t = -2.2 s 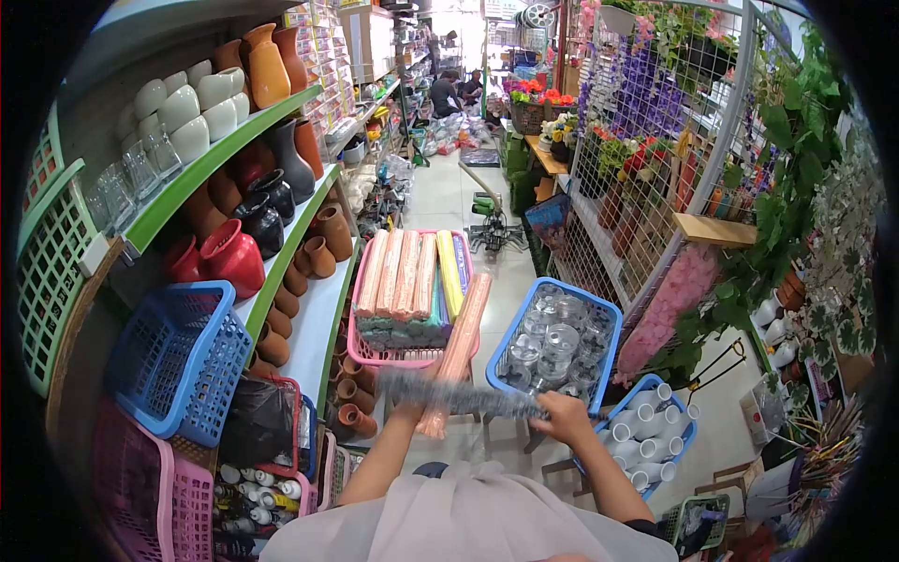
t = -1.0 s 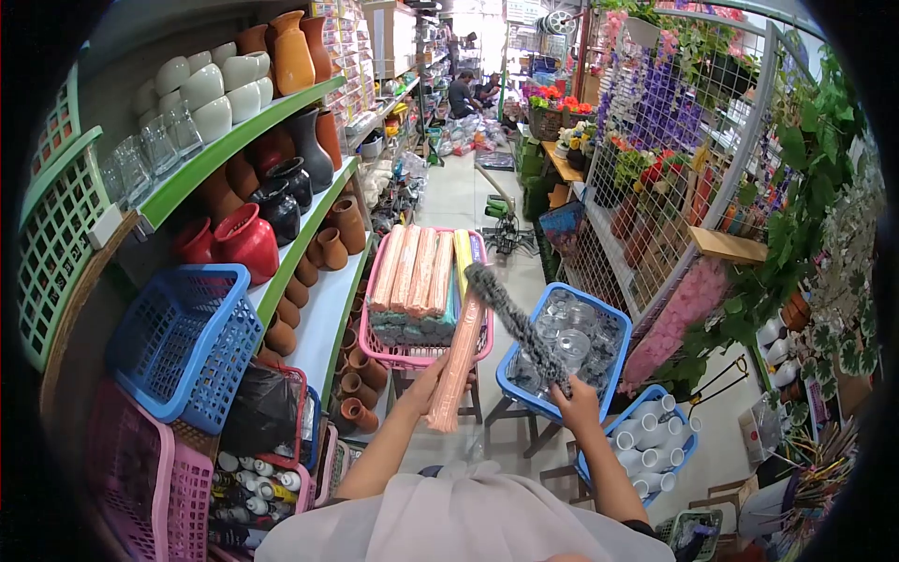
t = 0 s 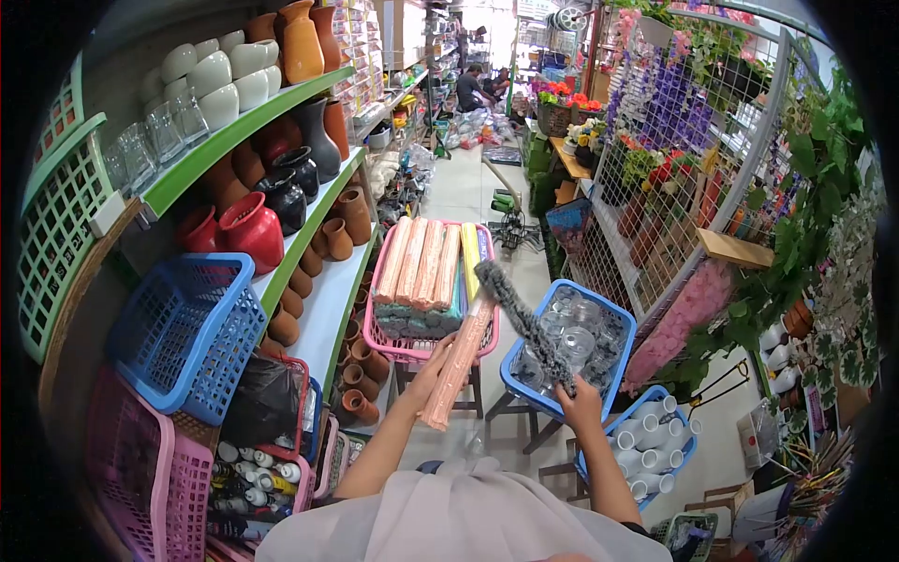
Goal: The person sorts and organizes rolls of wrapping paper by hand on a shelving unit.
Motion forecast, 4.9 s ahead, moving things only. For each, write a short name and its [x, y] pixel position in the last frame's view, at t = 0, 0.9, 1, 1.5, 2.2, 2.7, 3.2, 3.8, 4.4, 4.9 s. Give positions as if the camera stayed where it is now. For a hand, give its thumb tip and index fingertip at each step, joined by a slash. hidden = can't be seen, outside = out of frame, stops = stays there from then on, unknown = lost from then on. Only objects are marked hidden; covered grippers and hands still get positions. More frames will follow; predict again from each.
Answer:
peach wrapped roll with white label: [459, 357] [457, 343] [459, 351] [462, 352] [458, 353] [408, 335] [323, 365] [260, 478] outside hidden
gray fluffy duster: [530, 330] [465, 409] [487, 362] [568, 327] [541, 347] [550, 356] stops
left hand: [447, 346]/[463, 340] [436, 353]/[462, 369] [437, 355]/[460, 371] [443, 354]/[467, 371] [435, 353]/[459, 369] [413, 353]/[408, 338] [343, 391]/[335, 373] [299, 521]/[264, 488] outside unknown
right hand: [553, 392]/[565, 386] [530, 415]/[537, 398] [533, 410]/[541, 393] [570, 377]/[582, 378] [556, 381]/[567, 367] [436, 433]/[442, 359] [364, 453]/[348, 411] outside/[310, 546] outside unknown

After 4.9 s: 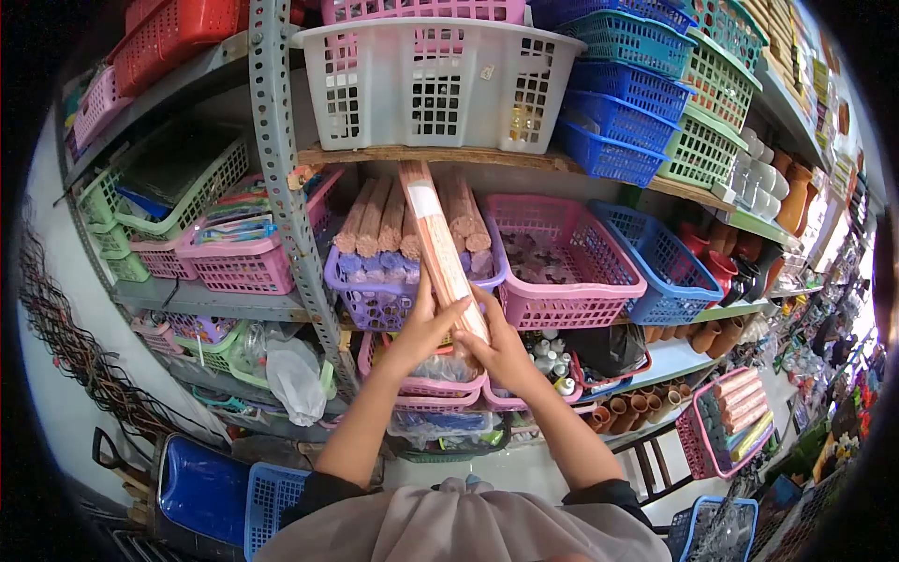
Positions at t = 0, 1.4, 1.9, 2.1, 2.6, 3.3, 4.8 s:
peach wrapped roll with white label: [441, 256] [436, 212] [432, 212] [438, 211] [438, 211] hidden hidden
left hand: [464, 299]/[434, 255] [444, 215]/[432, 196] [449, 212]/[434, 193] [484, 228]/[478, 202] [650, 365]/[664, 351] [732, 415]/[738, 412] [736, 425]/[737, 424]
right hand: [459, 333]/[476, 284] [455, 239]/[465, 197] [470, 241]/[478, 199] [502, 253]/[501, 231] [650, 374]/[654, 362] [742, 426]/[739, 429] [730, 450]/[742, 445]

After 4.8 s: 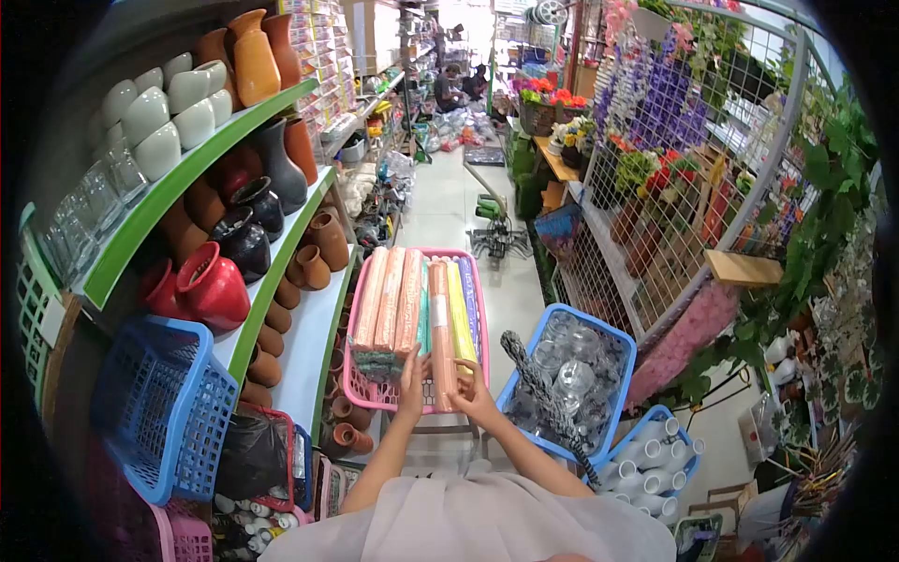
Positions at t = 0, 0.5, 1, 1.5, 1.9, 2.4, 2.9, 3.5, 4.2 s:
gray fluffy duster: [542, 393] [542, 393] [539, 385] [546, 360] [467, 376] [442, 423] [489, 331] [470, 363] [478, 344]
peach wrapped roll with white label: [441, 334] [439, 343] [444, 345] [442, 347] [428, 356] [423, 348] [429, 369] [431, 367] [419, 362]
left hand: [420, 360]/[421, 347] [443, 366]/[448, 366] [447, 367]/[451, 369] [445, 370]/[446, 366] [410, 363]/[435, 374] [399, 368]/[430, 381] [409, 376]/[437, 385] [407, 382]/[435, 386] [402, 380]/[428, 386]
right hand: [449, 392]/[456, 362] [480, 396]/[478, 383] [556, 424]/[572, 416] [561, 417]/[570, 406] [511, 422]/[521, 408] [510, 421]/[513, 404] [512, 398]/[521, 384] [513, 410]/[518, 396] [508, 410]/[517, 394]

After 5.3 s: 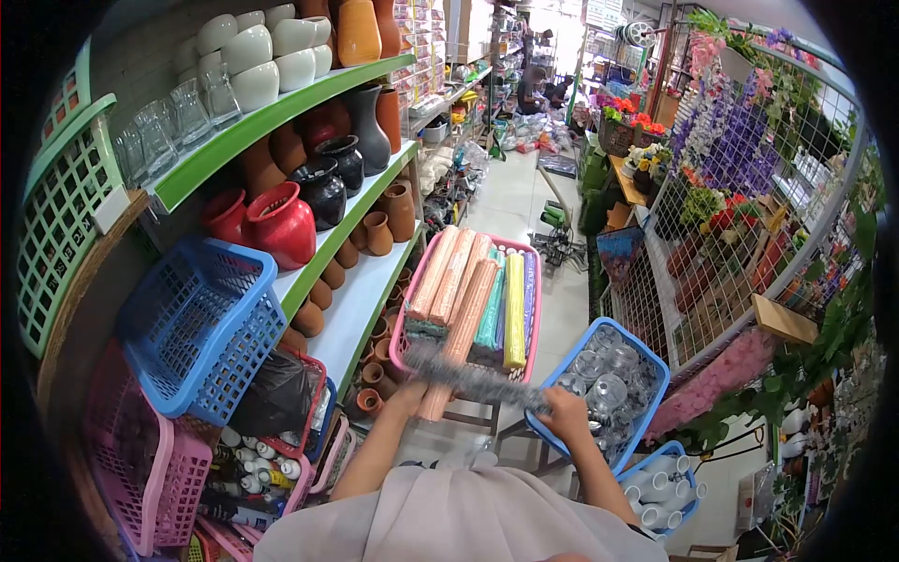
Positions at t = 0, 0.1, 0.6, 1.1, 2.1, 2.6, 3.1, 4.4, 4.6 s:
gray fluffy duster: [482, 381] [526, 332] [474, 397] [519, 335] [478, 371] [513, 327] [456, 354] [406, 474] [406, 474]
peach wrapped roll with white label: [461, 339] [458, 345] [466, 339] [460, 346] [460, 339] [454, 348] [400, 358] outside outside
left hand: [434, 353]/[455, 368] [436, 354]/[462, 370] [433, 352]/[456, 362] [435, 358]/[450, 346] [434, 353]/[454, 355] [430, 363]/[440, 349] [381, 378]/[390, 360] outside outside
right hand: [534, 414]/[538, 401] [543, 399]/[552, 386] [534, 420]/[536, 402] [543, 401]/[556, 383] [532, 414]/[536, 399] [536, 373]/[548, 366] [486, 381]/[492, 351] outside/[215, 559] outside

